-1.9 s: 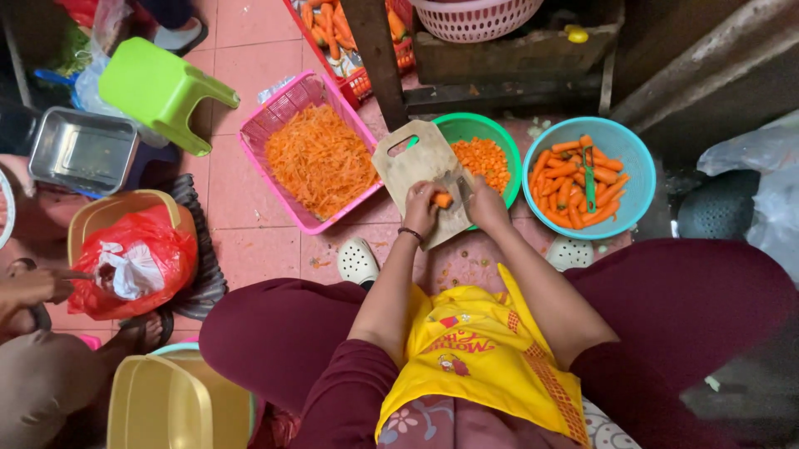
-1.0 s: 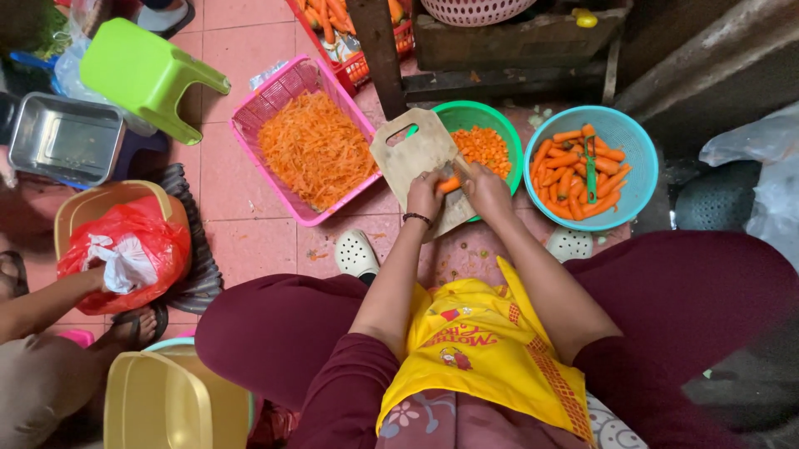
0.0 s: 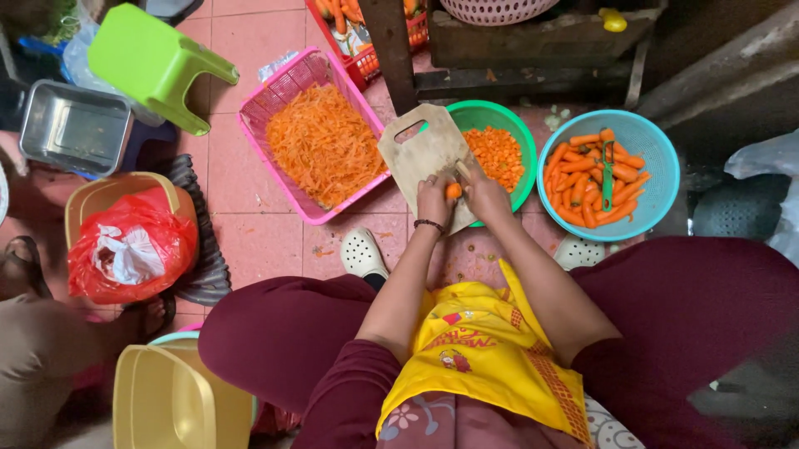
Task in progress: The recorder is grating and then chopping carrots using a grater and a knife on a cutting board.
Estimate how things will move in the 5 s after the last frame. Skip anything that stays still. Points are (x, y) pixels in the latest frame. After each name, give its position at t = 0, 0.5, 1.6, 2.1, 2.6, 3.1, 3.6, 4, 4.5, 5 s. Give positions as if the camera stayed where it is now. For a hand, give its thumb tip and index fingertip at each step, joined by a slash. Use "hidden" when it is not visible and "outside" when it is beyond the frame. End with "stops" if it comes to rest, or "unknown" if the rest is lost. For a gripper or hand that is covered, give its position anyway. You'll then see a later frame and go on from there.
wooden-handled cleaver knife: (462, 170) (452, 174) (448, 176) (458, 181) (452, 178) (450, 188) (469, 177) (465, 183) (452, 179) (448, 180)
left hand: (457, 199)/(451, 184) (448, 193)/(438, 194) (449, 195)/(443, 188) (460, 205)/(458, 202) (458, 199)/(450, 192) (450, 207)/(448, 202) (449, 198)/(457, 193) (450, 202)/(444, 188) (455, 198)/(452, 189) (452, 195)/(449, 193)
right hand: (469, 190)/(470, 173) (465, 197)/(465, 185) (465, 202)/(453, 172) (472, 196)/(469, 169) (467, 200)/(460, 176) (468, 211)/(455, 184) (480, 193)/(480, 173) (483, 201)/(475, 182) (474, 202)/(465, 180) (470, 203)/(460, 184)

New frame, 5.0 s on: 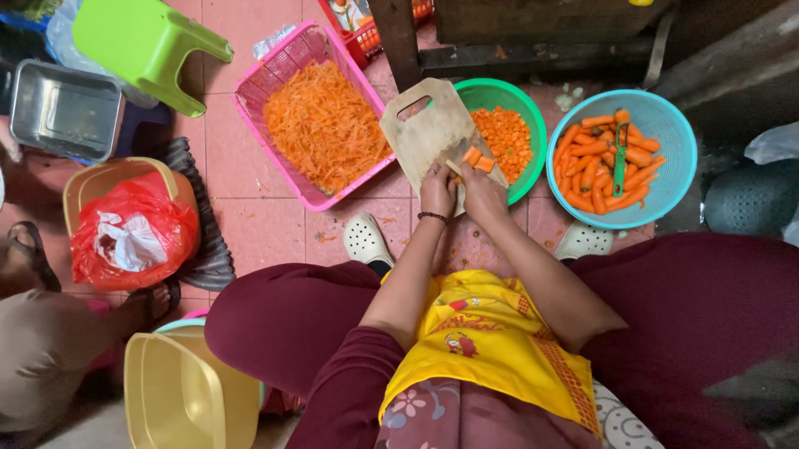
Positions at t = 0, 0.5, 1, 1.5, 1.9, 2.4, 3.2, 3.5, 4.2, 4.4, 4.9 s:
wooden-handled cleaver knife: (453, 166) (457, 165) (461, 167) (485, 165) (472, 168) (460, 167) (458, 171) (480, 155) (467, 163) (461, 164) (458, 166)
peeled carrot piece: (456, 181) (456, 182) (455, 185) (467, 166) (444, 170) (455, 185) (453, 182) (463, 176) (452, 181) stops
left hand: (457, 181)/(454, 179) (452, 186)/(451, 184) (455, 183)/(452, 183) (470, 163)/(465, 153) (447, 171)/(437, 166) (459, 187)/(454, 181) (450, 186)/(447, 180) (454, 183)/(461, 176) (453, 193)/(446, 174) (457, 190)/(450, 172) (461, 189)/(454, 170)
right hand: (475, 189)/(466, 169) (479, 191)/(470, 171) (474, 188)/(472, 171) (494, 179)/(495, 171) (476, 181)/(473, 164) (471, 186)/(472, 179) (468, 193)/(468, 180) (487, 168)/(493, 154) (479, 181)/(479, 166) (473, 184)/(471, 171) (471, 189)/(471, 173)

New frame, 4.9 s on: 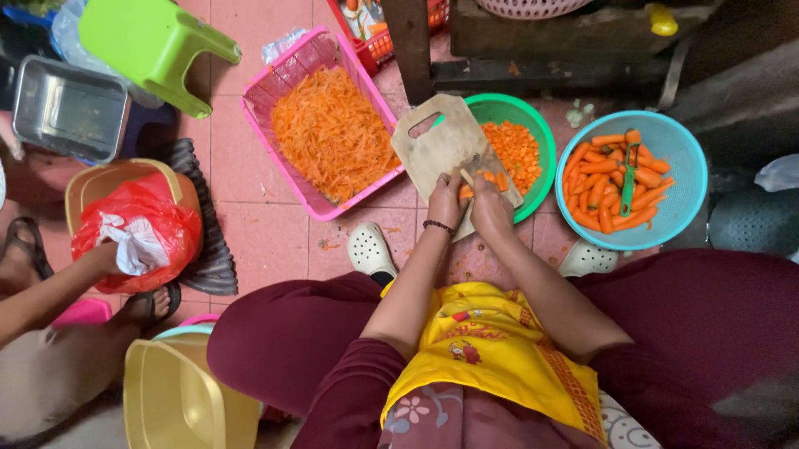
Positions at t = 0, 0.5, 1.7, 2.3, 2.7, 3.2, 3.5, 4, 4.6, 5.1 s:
wooden-handled cleaver knife: (467, 177) (466, 178) (497, 160) (515, 162) (469, 174) (463, 168) (461, 169) (461, 172) (472, 167) (472, 173)
peeled carrot piece: (464, 192) (464, 193) (476, 180) (489, 157) (440, 162) (457, 182) (460, 185) (458, 189) (458, 185) (458, 182)
left hand: (469, 200)/(462, 181) (465, 199)/(462, 187) (467, 189)/(472, 175) (483, 146)/(493, 132) (439, 163)/(430, 158) (457, 184)/(450, 180) (459, 186)/(454, 182) (455, 186)/(453, 185) (450, 186)/(451, 181) (458, 189)/(453, 178)
right hand: (480, 200)/(480, 185) (478, 200)/(477, 190) (502, 174)/(510, 160) (521, 174)/(525, 165) (477, 189)/(476, 172) (473, 187)/(473, 174) (473, 191)/(470, 177) (471, 191)/(471, 179) (481, 182)/(484, 161) (479, 189)/(483, 177)

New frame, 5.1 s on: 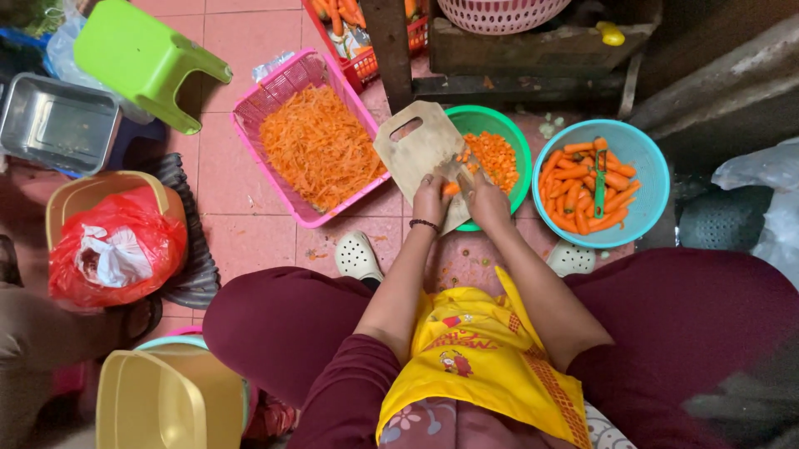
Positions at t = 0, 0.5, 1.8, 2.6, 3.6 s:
wooden cutting board: (429, 166) (429, 166) (427, 169) (425, 181) (444, 173)
wooden-handled cleaver knife: (464, 178) (454, 176) (467, 170) (529, 141) (585, 149)
left hand: (451, 195)/(446, 185) (454, 193)/(452, 187) (428, 200)/(393, 172) (421, 203)/(390, 173) (437, 195)/(407, 165)
right hand: (472, 194)/(475, 183) (469, 198)/(467, 188) (475, 179)/(475, 168) (529, 153)/(537, 145) (586, 150)/(598, 152)

